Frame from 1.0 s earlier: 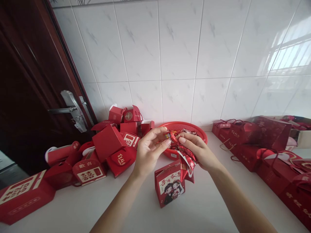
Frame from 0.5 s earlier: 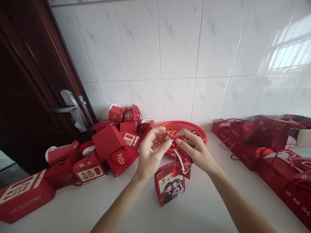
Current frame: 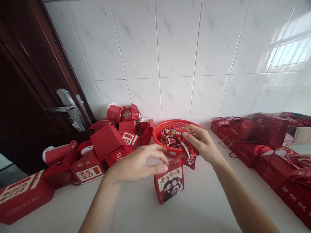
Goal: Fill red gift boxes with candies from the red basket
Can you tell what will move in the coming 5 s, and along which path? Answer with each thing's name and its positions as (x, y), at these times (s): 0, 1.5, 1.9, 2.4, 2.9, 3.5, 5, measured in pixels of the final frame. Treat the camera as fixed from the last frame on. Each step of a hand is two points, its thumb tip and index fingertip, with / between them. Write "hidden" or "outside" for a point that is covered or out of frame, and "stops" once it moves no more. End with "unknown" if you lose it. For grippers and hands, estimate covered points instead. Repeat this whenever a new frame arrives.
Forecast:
red gift box with cartoon wedding couple: (170, 182) (182, 180) (171, 166) (173, 174) (174, 174) (174, 174) (179, 164)
bunch of red and white wrapped candies: (187, 148) (199, 159) (188, 139) (175, 146) (172, 154) hidden hidden
left hand: (169, 167)/(167, 169) (183, 169)/(181, 155) (172, 152)/(176, 147) (175, 162)/(174, 156) (171, 164)/(172, 156) (173, 166)/(176, 153) (172, 151)/(171, 131)
right hand: (182, 132)/(184, 139) (187, 149)/(186, 153) (191, 124)/(190, 127) (179, 131)/(178, 134) (172, 140)/(173, 143) (177, 136)/(176, 137) (181, 137)/(182, 140)

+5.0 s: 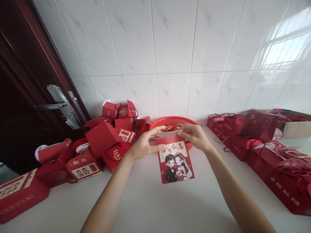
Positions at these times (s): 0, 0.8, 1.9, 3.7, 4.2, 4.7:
red gift box with cartoon wedding couple: (174, 159) (172, 154) (173, 153) hidden hidden hidden
left hand: (168, 146)/(167, 127) (169, 139)/(167, 129) (167, 135)/(167, 136) outside outside (200, 198)/(187, 199)

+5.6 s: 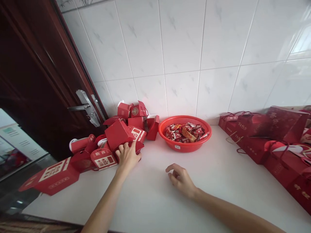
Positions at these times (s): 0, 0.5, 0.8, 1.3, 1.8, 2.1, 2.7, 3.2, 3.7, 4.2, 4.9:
red gift box with cord handle and gold emblem: (132, 150) (151, 165) (172, 163) (176, 168) (174, 172) (173, 172) (172, 167) (171, 174) (172, 171) (175, 161) (179, 163)
left hand: (138, 152)/(134, 142) (146, 147)/(148, 147) (166, 148)/(164, 145) (173, 153)/(175, 151) (170, 155)/(170, 149) (165, 159)/(168, 147) (161, 161)/(164, 143) (160, 175)/(163, 151) (164, 172)/(169, 167) (168, 161)/(171, 158) (199, 136)/(201, 130)
right hand: (171, 176)/(167, 174) (171, 165)/(170, 165) (183, 158)/(181, 154) (185, 157)/(184, 152) (182, 164)/(174, 160) (183, 172)/(177, 165) (187, 165)/(189, 173) (187, 187)/(179, 182) (185, 169)/(177, 153) (188, 159)/(182, 150) (201, 146)/(196, 145)

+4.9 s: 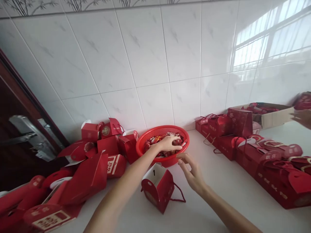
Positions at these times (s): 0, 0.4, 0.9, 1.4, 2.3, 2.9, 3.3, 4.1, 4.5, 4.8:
bunch of red and yellow wrapped candies: hidden hidden hidden hidden (165, 137) (166, 138) (168, 136) (167, 139) (176, 134) (175, 135)
left hand: (179, 147)/(181, 140) (171, 144)/(172, 144) (162, 140)/(163, 140) (167, 141)/(165, 140) (165, 139)/(167, 138) (169, 146)/(169, 142) (167, 144)/(167, 141) (161, 135)/(163, 133) (169, 153)/(171, 146) (163, 138)/(163, 136)
right hand: (180, 159)/(176, 160) (181, 162)/(176, 164) (182, 156)/(180, 152) (177, 146)/(179, 140) (167, 134)/(168, 136) (170, 132)/(172, 133) (171, 130)/(171, 131) (166, 135)/(167, 136) (177, 127)/(178, 130) (175, 128)/(177, 131)

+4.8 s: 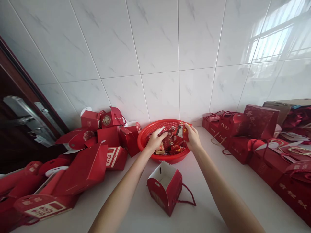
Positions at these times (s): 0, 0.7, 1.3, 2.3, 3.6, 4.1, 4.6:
bunch of red and yellow wrapped candies: (183, 131) (178, 136) (180, 135) hidden (182, 128) (184, 128) (185, 128)
left hand: (169, 132)/(168, 130) (165, 129)/(161, 126) (159, 127)/(160, 128) (168, 133)/(167, 127) (173, 152)/(177, 150) (173, 143)/(176, 144) (174, 143)/(178, 138)
right hand: (183, 122)/(185, 127) (174, 127)/(176, 131) (177, 126)/(178, 129) unknown

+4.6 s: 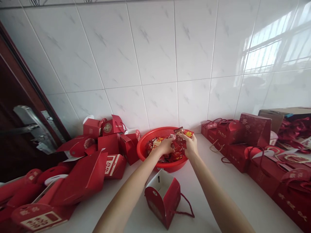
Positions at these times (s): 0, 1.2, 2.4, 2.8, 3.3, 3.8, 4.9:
bunch of red and yellow wrapped candies: (183, 136) (179, 138) (151, 175) (159, 182) (157, 202) hidden hidden
left hand: (172, 151)/(176, 145) (161, 178)/(159, 185) (147, 209)/(154, 180) (146, 210)/(159, 173) (147, 208)/(157, 170) (157, 203)/(165, 179) (164, 198)/(160, 187)
right hand: (179, 134)/(184, 132) (175, 136)/(176, 134) (151, 177)/(151, 174) (162, 187)/(157, 175) (162, 189)/(158, 184) (170, 180)/(167, 169) (176, 183)/(184, 183)

